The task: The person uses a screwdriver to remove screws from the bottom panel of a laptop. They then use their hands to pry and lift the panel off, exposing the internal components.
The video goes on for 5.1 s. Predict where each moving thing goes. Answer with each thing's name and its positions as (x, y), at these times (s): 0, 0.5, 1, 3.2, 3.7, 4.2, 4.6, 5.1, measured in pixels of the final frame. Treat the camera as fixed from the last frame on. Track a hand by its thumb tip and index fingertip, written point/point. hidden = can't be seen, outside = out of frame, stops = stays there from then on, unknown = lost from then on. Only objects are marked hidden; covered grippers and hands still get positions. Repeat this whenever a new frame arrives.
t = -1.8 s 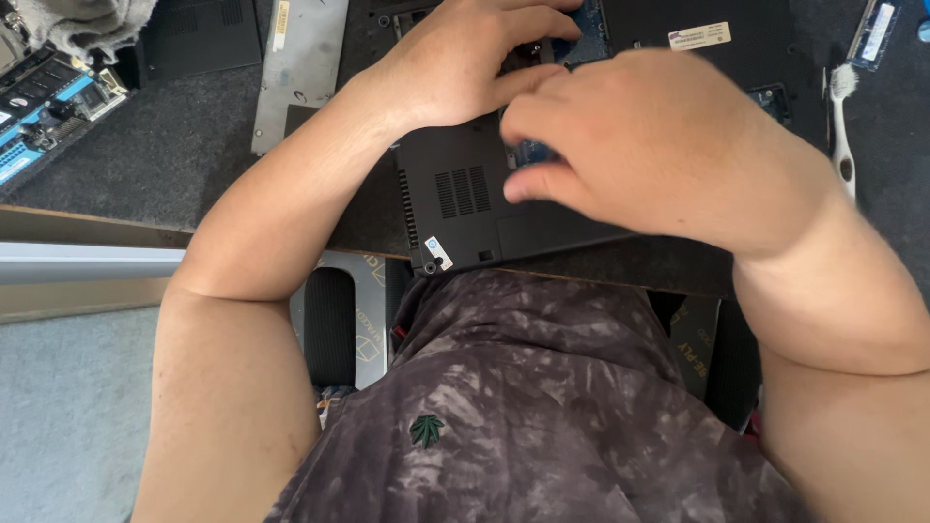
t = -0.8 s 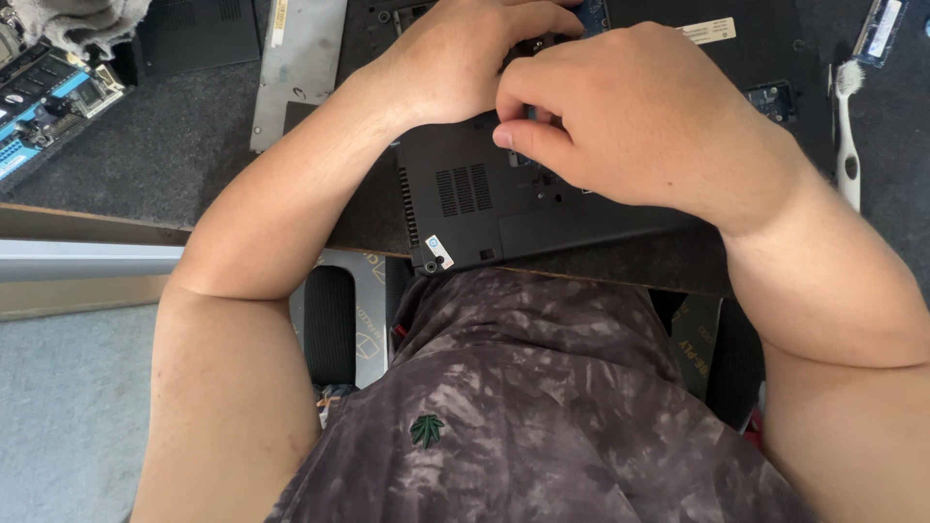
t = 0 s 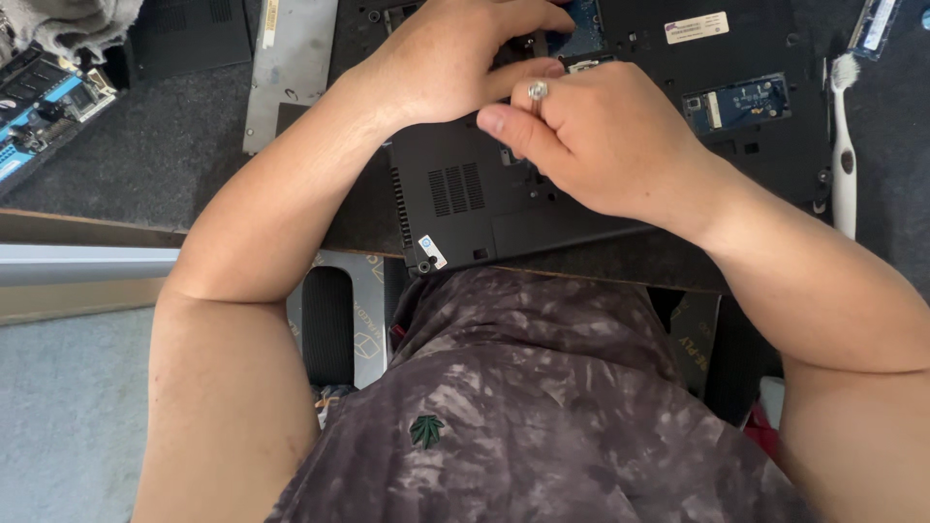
small silver screwdriver: (538, 94) (549, 100) (549, 101) (579, 157) hidden hidden hidden hidden
right hand: (496, 122)/(534, 160) (506, 121)/(533, 161) (508, 121)/(540, 157) (535, 194)/(559, 198) (543, 183)/(559, 188) (559, 179)/(527, 177) (553, 172)/(527, 175) (542, 146)/(526, 148)

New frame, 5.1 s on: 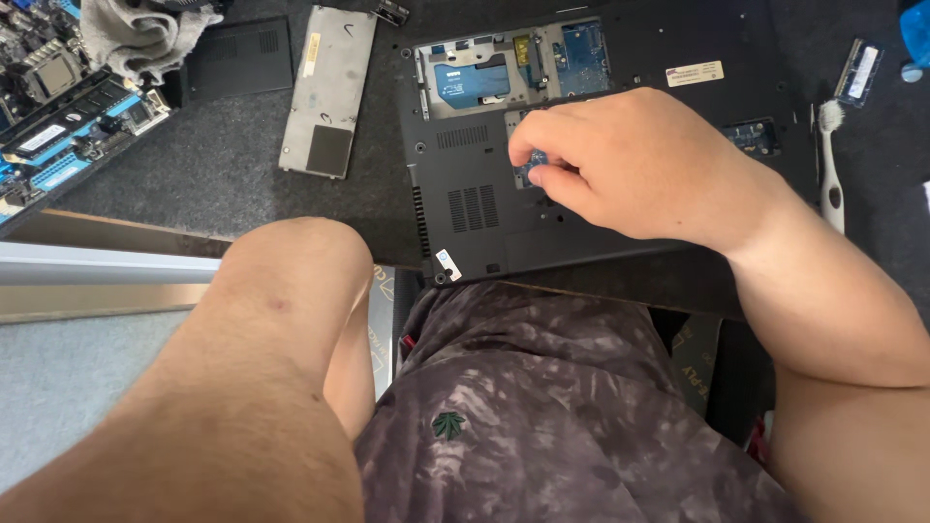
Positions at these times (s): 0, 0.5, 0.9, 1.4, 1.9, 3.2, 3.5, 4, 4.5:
left hand: (119, 373)/(164, 358) (161, 315)/(201, 413) (137, 387)/(185, 365) (152, 400)/(207, 362) (161, 366)/(225, 364) (150, 365)/(185, 353) (157, 371)/(201, 349) (159, 365)/(203, 341) (156, 356)/(198, 340)

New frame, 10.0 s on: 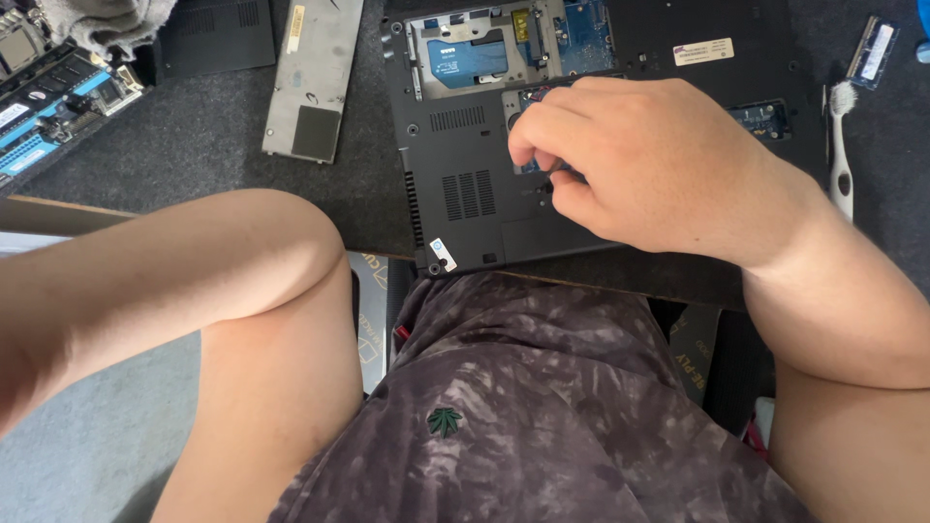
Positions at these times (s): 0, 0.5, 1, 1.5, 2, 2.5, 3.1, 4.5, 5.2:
right hand: (574, 178)/(539, 173) (571, 180)/(544, 171) (577, 169)/(580, 176) (551, 186)/(531, 174) (531, 193)/(544, 159) (554, 183)/(530, 169) (530, 193)/(546, 160) (555, 168)/(541, 164) (551, 177)/(541, 170)

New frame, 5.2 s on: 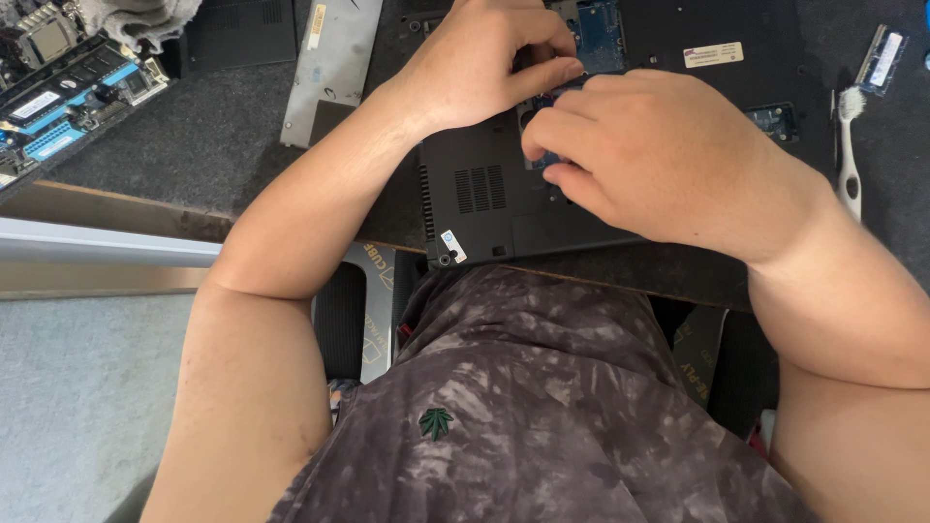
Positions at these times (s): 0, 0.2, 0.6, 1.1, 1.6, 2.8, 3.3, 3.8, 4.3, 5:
right hand: (559, 173)/(550, 166) (539, 193)/(550, 159) (549, 170)/(558, 155) (563, 166)/(544, 156) (562, 169)/(546, 159) (532, 186)/(545, 155) (557, 183)/(537, 172) (563, 184)/(537, 175) (549, 175)/(545, 174) (551, 178)/(538, 167)

